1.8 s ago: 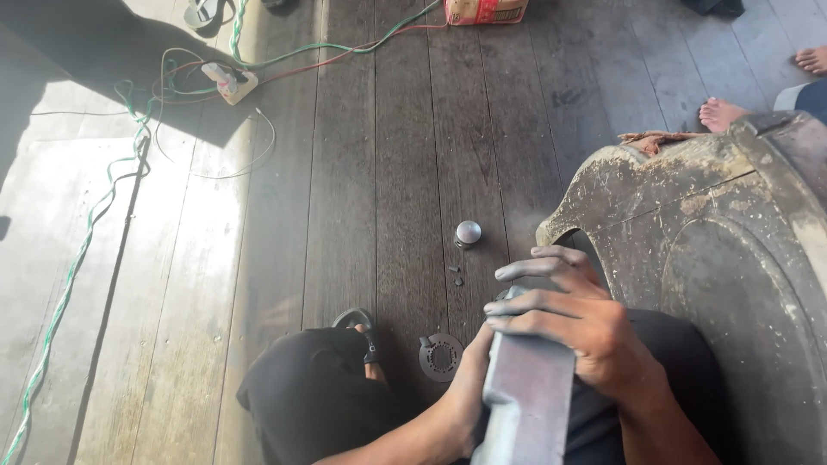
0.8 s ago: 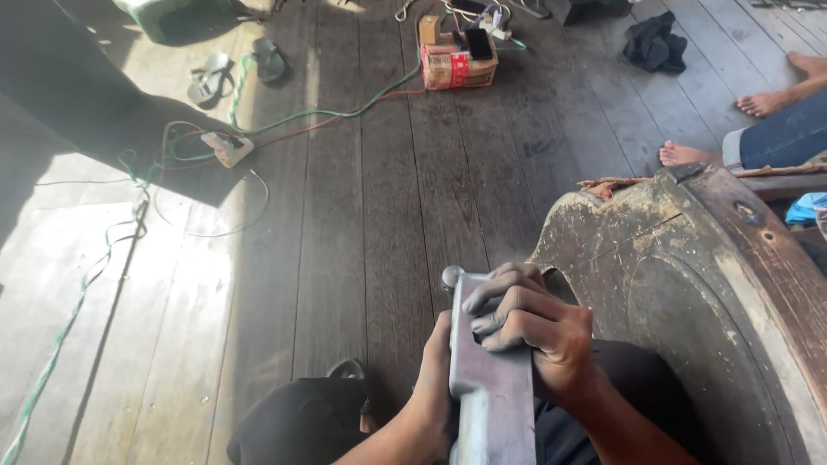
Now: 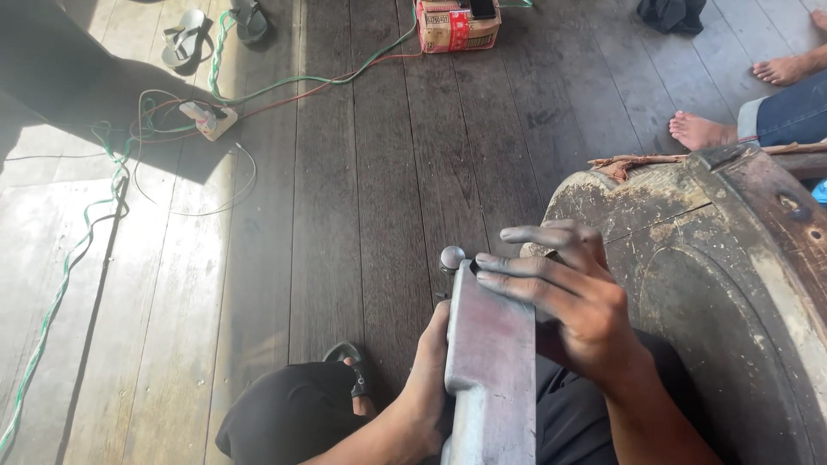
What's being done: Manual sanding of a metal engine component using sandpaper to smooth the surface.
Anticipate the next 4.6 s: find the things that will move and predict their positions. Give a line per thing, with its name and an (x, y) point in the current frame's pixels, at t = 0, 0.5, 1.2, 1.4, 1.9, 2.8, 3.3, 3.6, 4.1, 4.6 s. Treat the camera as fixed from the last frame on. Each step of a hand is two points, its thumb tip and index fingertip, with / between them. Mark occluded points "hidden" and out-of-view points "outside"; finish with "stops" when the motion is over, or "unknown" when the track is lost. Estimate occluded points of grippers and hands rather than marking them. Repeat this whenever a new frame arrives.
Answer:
metal engine muffler: (492, 372) (483, 375) (493, 395) (488, 404) (495, 406) (469, 393) (481, 391) (525, 392) (524, 377) (528, 387)
small black sandpaper piece: (477, 269) (445, 347) (481, 309) (442, 374) (443, 354) (444, 317) (486, 270) (505, 276) (504, 347) (476, 364)
left hand: (446, 305)/(493, 324) (435, 306)/(486, 312) (444, 328)/(489, 328) (442, 335)/(482, 336) (447, 348)/(485, 347) (480, 322)/(517, 331) (495, 320)/(528, 331) (475, 323)/(517, 332) (474, 325)/(515, 314) (478, 328)/(504, 316)
right hand: (502, 303)/(476, 285) (473, 370)/(456, 352) (504, 347)/(480, 330) (488, 382)/(463, 362) (501, 379)/(474, 356) (478, 352)/(444, 334) (512, 310)/(476, 299) (530, 318)/(506, 299) (515, 382)/(510, 370) (511, 401)/(499, 379)

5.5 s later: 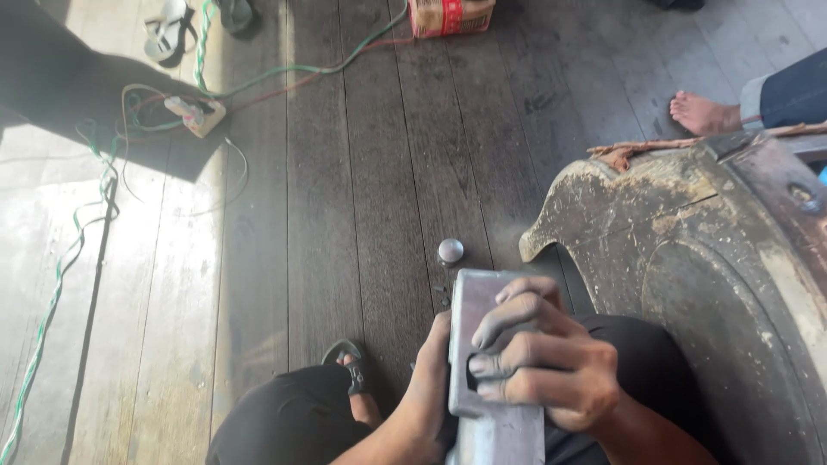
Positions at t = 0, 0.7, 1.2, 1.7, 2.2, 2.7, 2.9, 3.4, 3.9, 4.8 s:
metal engine muffler: (498, 387) (496, 390) (505, 391) (520, 398) (504, 387) (496, 378) (493, 380) (501, 381) (497, 376) (500, 390)
small black sandpaper piece: (476, 375) (467, 367) (466, 371) (524, 405) (465, 326) (460, 369) (485, 288) (478, 339) (463, 325) (494, 341)
left hand: (447, 318)/(487, 319) (447, 324)/(496, 328) (461, 323)/(500, 319) (469, 331)/(504, 329) (457, 315)/(517, 324) (442, 310)/(502, 318) (438, 307)/(492, 315) (437, 310)/(489, 317) (442, 309)/(497, 318) (448, 318)/(502, 330)
right hand: (488, 400)/(481, 397) (477, 393)/(474, 395) (489, 413)/(479, 404) (537, 429)/(537, 444) (497, 364)/(473, 350) (488, 390)/(473, 374) (506, 331)/(486, 321) (519, 355)/(487, 343) (498, 369)/(471, 353) (512, 380)/(504, 366)

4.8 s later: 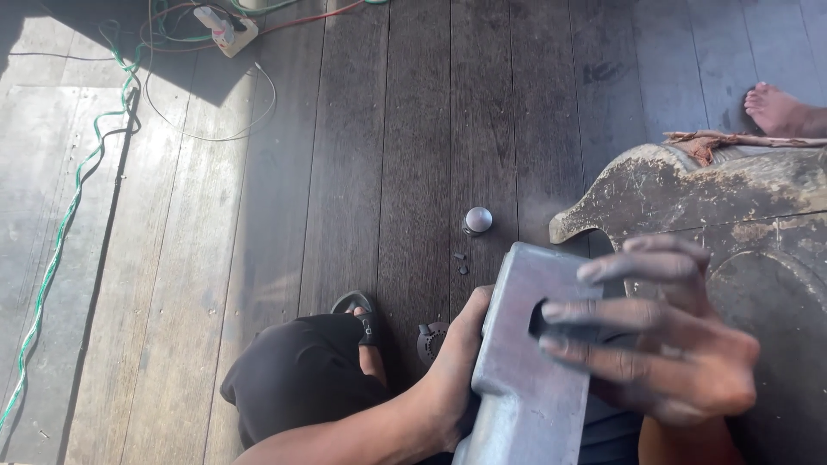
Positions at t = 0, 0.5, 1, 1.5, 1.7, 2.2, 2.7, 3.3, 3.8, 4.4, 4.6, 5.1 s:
metal engine muffler: (532, 372) (529, 367) (522, 350) (504, 349) (498, 344) (504, 341) (512, 344) (502, 344) (493, 342) (483, 331) (486, 319) (483, 334)
small black sandpaper piece: (543, 322) (546, 332) (530, 314) (516, 268) (470, 307) (499, 255) (518, 282) (497, 276) (483, 272) (486, 237) (484, 241) (474, 320)
left hand: (488, 290)/(539, 310) (478, 281)/(526, 294) (468, 274)/(513, 279) (459, 273)/(507, 282) (454, 271)/(504, 273) (458, 267)/(500, 277) (466, 269)/(508, 278) (452, 275)/(495, 282) (447, 271)/(483, 274) (434, 260)/(473, 255) (436, 253)/(468, 251) (435, 264)/(474, 263)
right hand: (557, 366)/(552, 350) (567, 375)/(570, 365) (545, 340)/(548, 336) (530, 313)/(522, 293) (525, 337)/(495, 314) (570, 306)/(509, 285) (544, 321)/(523, 292) (558, 311)/(514, 285) (551, 330)/(498, 288) (543, 291)/(500, 253) (556, 308)/(497, 268) (545, 343)/(500, 332)

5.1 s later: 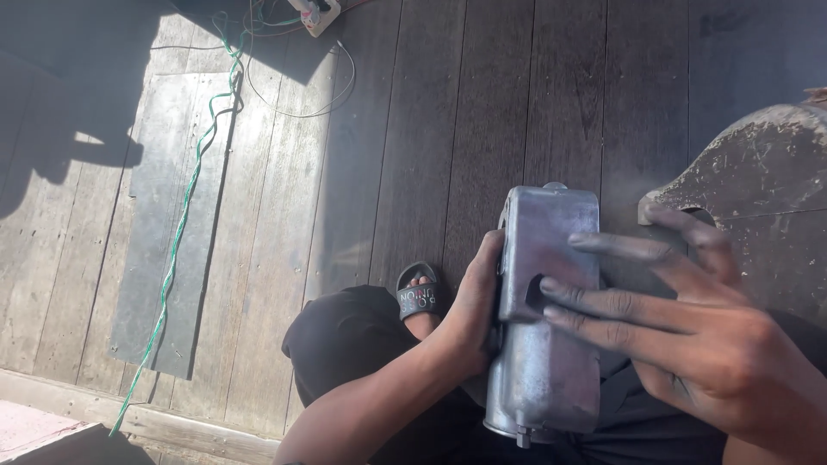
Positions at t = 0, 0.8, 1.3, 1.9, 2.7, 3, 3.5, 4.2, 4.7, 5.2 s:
metal engine muffler: (548, 313) (557, 293) (602, 271) (574, 271) (599, 291) (587, 300) (589, 330) (588, 342) (594, 342) (601, 338)
small black sandpaper piece: (538, 296) (564, 212) (617, 168) (592, 194) (614, 309) (592, 301) (581, 325) (605, 271) (603, 309) (599, 310)
left hand: (499, 236)/(543, 238) (500, 221)/(536, 216) (537, 198)/(561, 188) (533, 195)/(558, 211) (567, 236)/(567, 219) (554, 264)/(556, 245) (550, 275)/(557, 258) (551, 271)/(560, 254) (552, 271)/(565, 257) (555, 268)/(571, 255)
right hand: (620, 326)/(567, 310) (644, 268)/(578, 243) (626, 255)/(627, 210) (595, 226)/(623, 197) (613, 334)/(598, 172) (588, 317)/(584, 204) (563, 343)/(575, 204) (594, 327)/(583, 210) (602, 333)/(585, 212) (608, 326)/(584, 206)

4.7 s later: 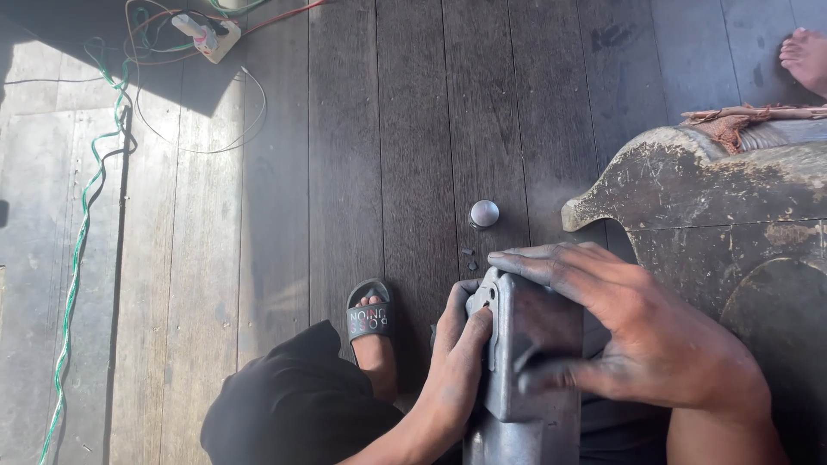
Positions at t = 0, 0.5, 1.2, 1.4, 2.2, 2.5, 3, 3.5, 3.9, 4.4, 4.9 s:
metal engine muffler: (532, 381) (538, 377) (537, 379) (538, 380) (540, 377) (538, 379) (535, 378) (511, 367) (529, 370) (529, 371) (519, 368)
small black sandpaper piece: (532, 362) (529, 361) (528, 362) (534, 346) (534, 322) (542, 312) (590, 269) (546, 344) (567, 290) (549, 318) (533, 350)
left hand: (484, 314)/(496, 292) (486, 312)/(502, 290) (487, 310)/(502, 291) (490, 312)/(501, 289) (488, 306)/(504, 285) (493, 310)/(503, 288) (488, 307)/(504, 280) (458, 290)/(500, 270) (482, 297)/(511, 279) (483, 299)/(512, 284) (474, 298)/(504, 278)
right hand: (535, 384)/(503, 262) (540, 374)/(501, 256) (531, 382)/(505, 261) (536, 382)/(504, 260) (527, 356)/(504, 255) (545, 336)/(517, 253) (577, 266)/(570, 245) (520, 358)/(538, 273) (537, 318)/(549, 249) (526, 353)/(526, 257) (513, 386)/(511, 252)

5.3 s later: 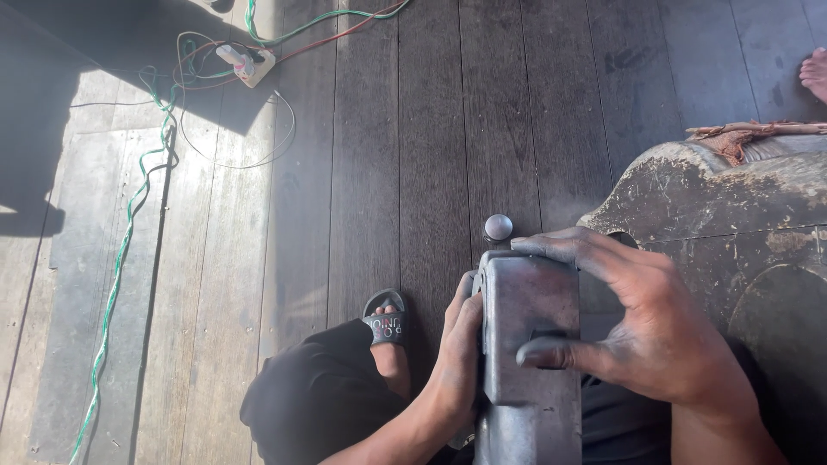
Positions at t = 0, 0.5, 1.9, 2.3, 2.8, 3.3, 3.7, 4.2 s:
metal engine muffler: (530, 372) (526, 370) (530, 372) (533, 372) (539, 375) (505, 340) (512, 348) (523, 355)
small black sandpaper piece: (548, 337) (550, 332) (555, 309) (567, 296) (593, 253) (561, 303) (567, 296) (590, 274)
left hand: (489, 298)/(521, 284) (483, 298)/(507, 276) (486, 291)/(516, 279) (487, 298)/(515, 278) (495, 301)/(520, 288) (449, 281)/(483, 255) (465, 310)/(470, 261) (479, 327)/(470, 265)
right hand: (523, 336)/(528, 256) (528, 351)/(524, 253) (528, 358)/(520, 247) (530, 343)/(525, 254) (584, 239)/(574, 230) (537, 332)/(548, 296) (544, 318)/(548, 305) (558, 294)/(558, 317)

